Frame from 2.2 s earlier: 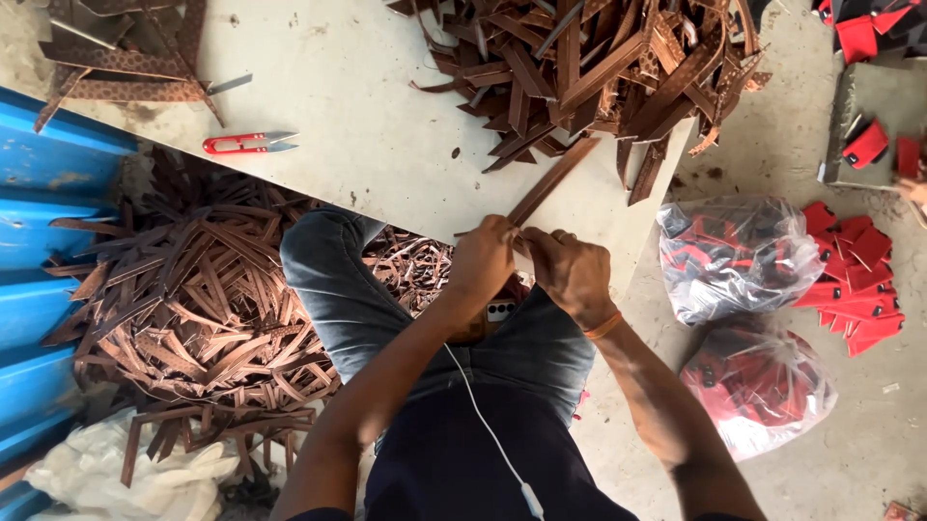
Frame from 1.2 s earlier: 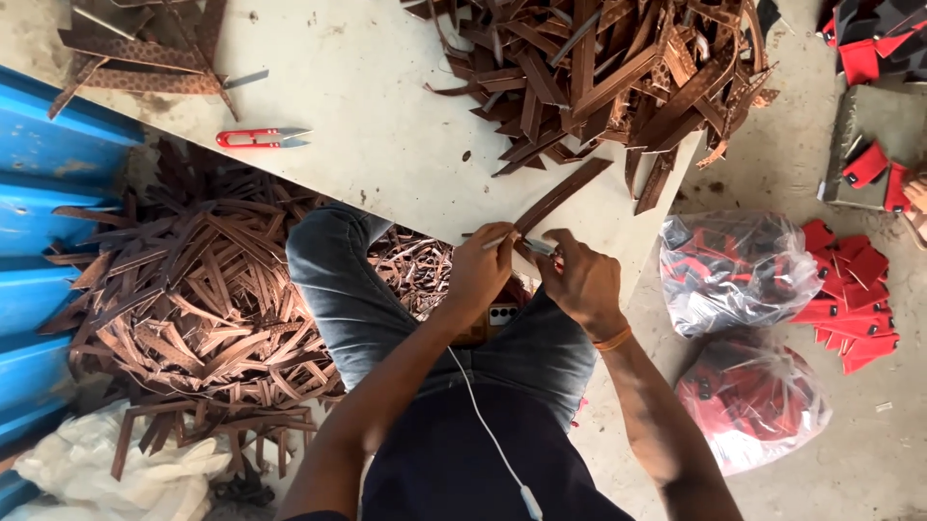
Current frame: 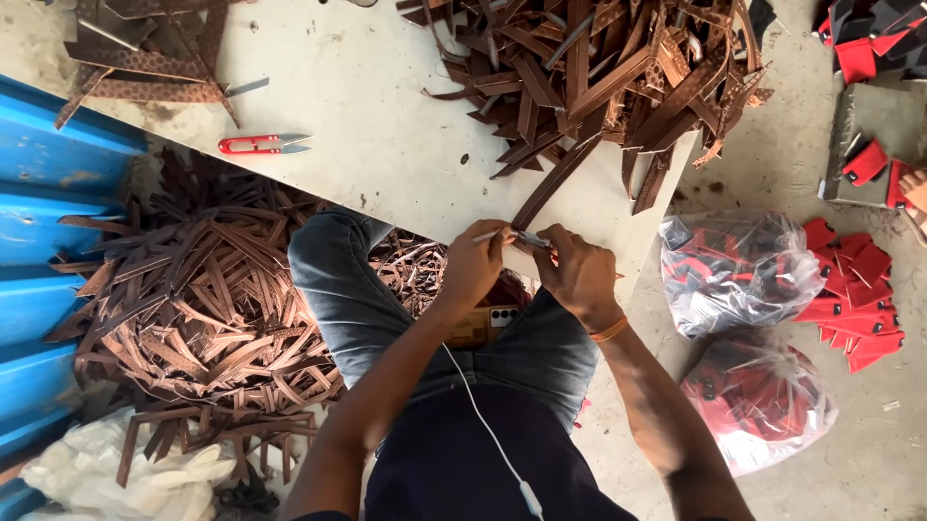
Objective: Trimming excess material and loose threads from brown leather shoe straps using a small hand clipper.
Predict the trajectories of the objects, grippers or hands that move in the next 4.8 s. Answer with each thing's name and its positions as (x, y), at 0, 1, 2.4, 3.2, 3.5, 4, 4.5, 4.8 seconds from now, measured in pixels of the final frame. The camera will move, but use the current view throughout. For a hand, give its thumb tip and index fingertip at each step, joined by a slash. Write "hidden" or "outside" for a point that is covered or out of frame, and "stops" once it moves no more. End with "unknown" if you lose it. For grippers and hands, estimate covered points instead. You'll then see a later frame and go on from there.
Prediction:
small hand clipper: (535, 242) (524, 245) (518, 240) (524, 237) (523, 239) (517, 241) (515, 240) (493, 264)
brown leather strap: (539, 200) (537, 204) (532, 201) (528, 198) (530, 200) (530, 199) (527, 199) (504, 220)
left hand: (506, 231)/(509, 229) (494, 225)/(495, 237) (490, 226)/(488, 229) (490, 225)/(488, 239) (487, 224)/(493, 232) (483, 220)/(490, 233) (479, 225)/(490, 232) (443, 254)/(464, 253)
right hand: (535, 246)/(548, 238) (520, 247)/(533, 244) (519, 244)/(534, 248) (520, 244)/(531, 235) (521, 240)/(533, 240) (511, 243)/(526, 239) (507, 241)/(521, 238) (495, 265)/(501, 256)

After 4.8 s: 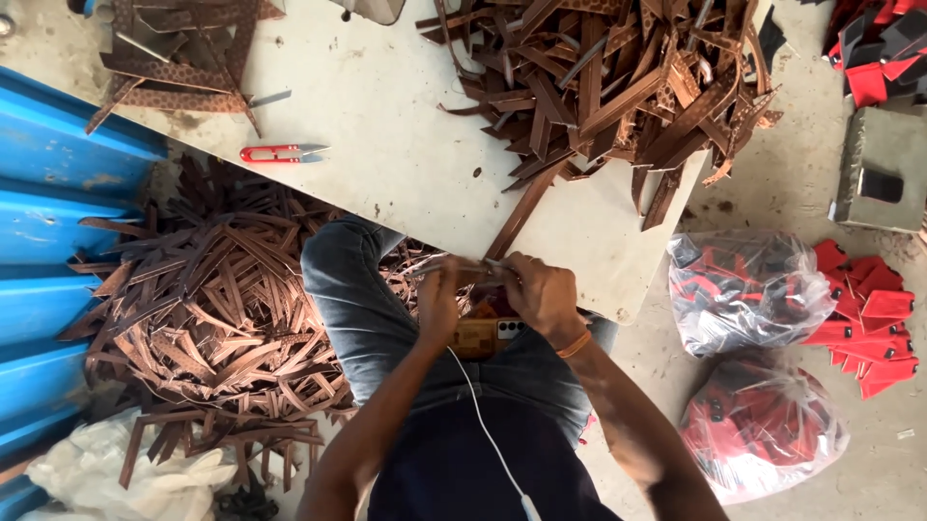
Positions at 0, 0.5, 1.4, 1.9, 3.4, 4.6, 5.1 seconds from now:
small hand clipper: (501, 271) (522, 277) (720, 174) (778, 96) (562, 271) (580, 255) (579, 251)
brown leather strap: hidden hidden hidden (760, 54) (518, 217) (554, 215) (548, 218)
left hand: (452, 259)/(473, 259) (425, 273)/(439, 286) (395, 283)/(407, 284) (426, 288)/(437, 284) (510, 234)/(500, 209) (547, 260)/(539, 240) (537, 264)/(530, 248)
right hand: (503, 271)/(509, 263) (516, 289)/(529, 265) (700, 161)/(697, 161) (752, 79)/(758, 80) (551, 269)/(553, 246) (578, 260)/(587, 229) (556, 246)/(560, 242)

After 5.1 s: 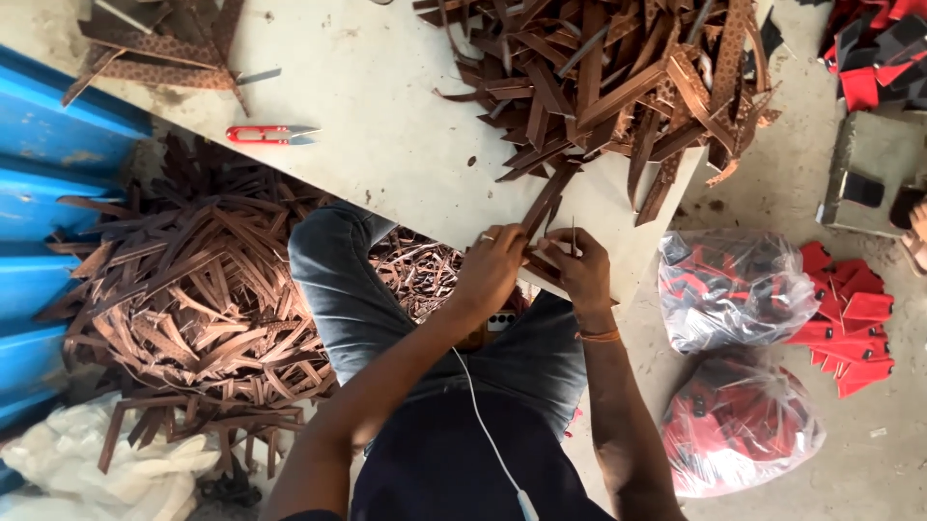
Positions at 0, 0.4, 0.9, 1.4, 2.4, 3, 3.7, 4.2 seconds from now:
small hand clipper: (566, 249) (567, 256) (554, 274) (542, 261) (530, 258) stops
left hand: (524, 261)/(518, 244) (523, 261)/(515, 243) (521, 263)/(524, 245) (520, 246)/(518, 244) (515, 247)/(514, 245) (516, 248)/(516, 243) (507, 244)/(510, 246) (503, 243)/(504, 239)
right hand: (544, 243)/(548, 239) (558, 250)/(570, 249) (537, 271)/(532, 261) (540, 265)/(548, 248) (530, 260)/(534, 249) stops

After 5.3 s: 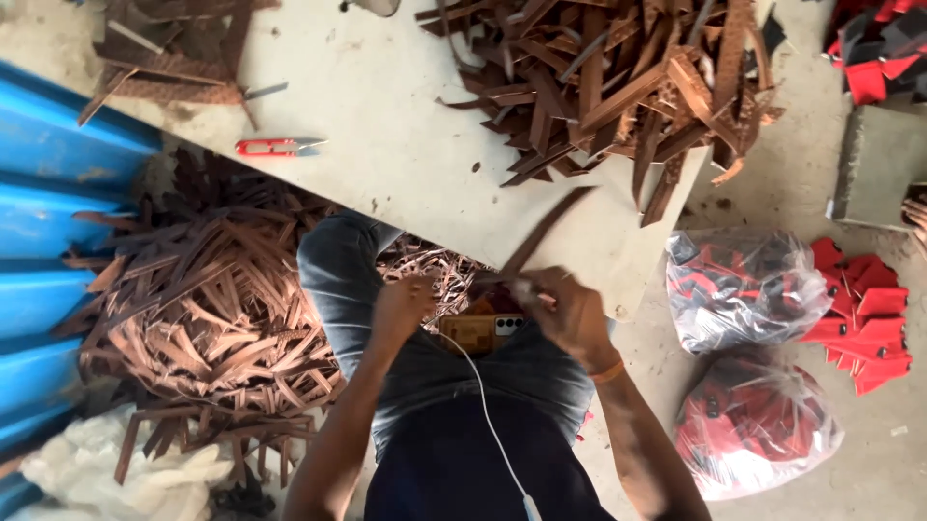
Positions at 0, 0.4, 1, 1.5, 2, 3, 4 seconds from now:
small hand clipper: (533, 294) (607, 271) (760, 184) (638, 283) (583, 262) (557, 272) (540, 258)
brown leather strap: (524, 250) (259, 272) hidden hidden hidden hidden hidden
brown leather strap: hidden hidden (745, 147) (598, 250) (569, 220) (541, 219) (536, 217)
left hand: (431, 275)/(434, 293) (306, 277)/(324, 283) (426, 280)/(439, 280) (540, 293)/(543, 274) (551, 243)/(546, 233) (522, 268)/(525, 244) (508, 258)/(512, 247)
right hand: (522, 292)/(523, 276) (584, 262)/(584, 248) (739, 161)/(733, 166) (615, 285)/(620, 267) (570, 256)/(562, 257) (529, 266)/(527, 257) (540, 263)/(543, 255)

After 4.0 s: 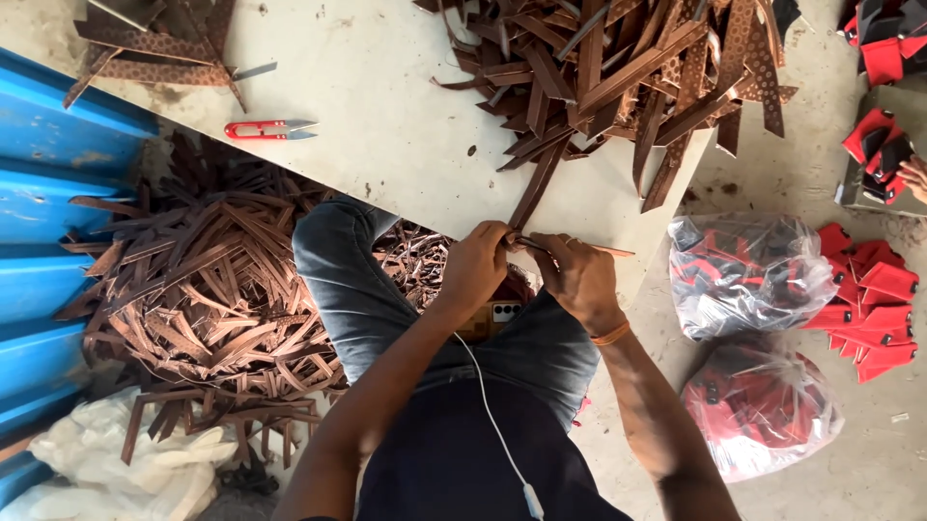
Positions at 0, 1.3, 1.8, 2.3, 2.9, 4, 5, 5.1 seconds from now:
small hand clipper: (533, 245) (527, 244) (527, 246) (528, 242) (521, 242) (523, 241) (518, 239) (513, 238)
left hand: (501, 244)/(506, 233) (512, 260)/(509, 242) (508, 244)/(506, 234) (503, 246)/(504, 233) (498, 235)/(502, 227) (493, 238)/(498, 234) (490, 242)/(490, 239) (484, 241)/(489, 239)
right hand: (533, 250)/(536, 241) (530, 246)/(534, 242) (532, 250)/(537, 245) (525, 242)/(540, 240) (525, 247)/(540, 247) (520, 243)/(537, 245) stops

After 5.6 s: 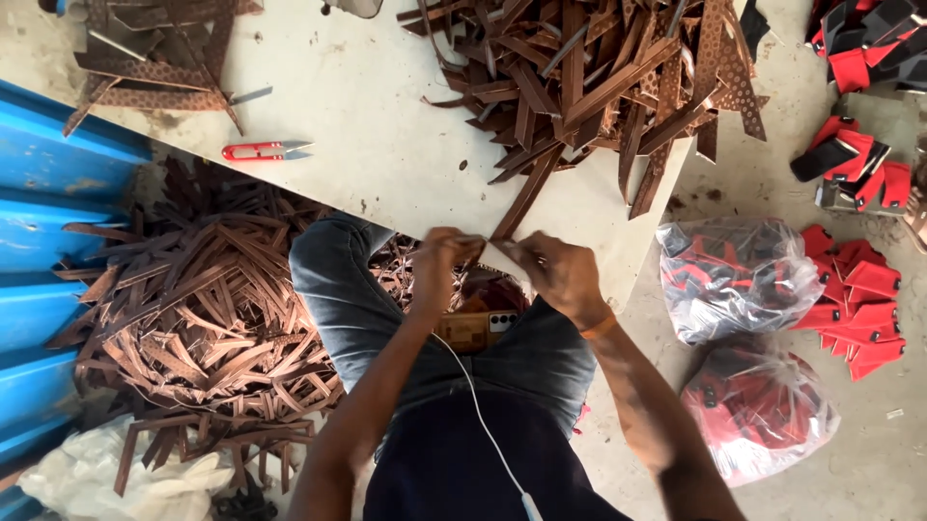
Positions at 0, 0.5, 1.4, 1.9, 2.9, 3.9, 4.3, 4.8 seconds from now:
small hand clipper: (524, 255) (548, 277) (696, 155) (585, 240) (564, 252) (556, 263) (534, 249) (531, 251)
brown leather strap: (519, 211) (539, 229) hidden hidden hidden hidden hidden hidden
brown leather strap: hidden hidden (664, 136) (563, 213) (520, 204) (526, 207) (529, 208) (534, 212)
left hand: (455, 242)/(469, 242) (392, 260)/(403, 260) (365, 280)/(374, 273) (432, 275)/(446, 277) (515, 238)/(512, 226) (510, 238)/(505, 231) stops
right hand: (516, 253)/(521, 249) (534, 274)/(540, 257) (659, 141)/(647, 140) (575, 247)/(566, 231) (546, 256)/(554, 244) (537, 259)/(542, 235) (528, 252)/(537, 246) (535, 254)/(536, 246)

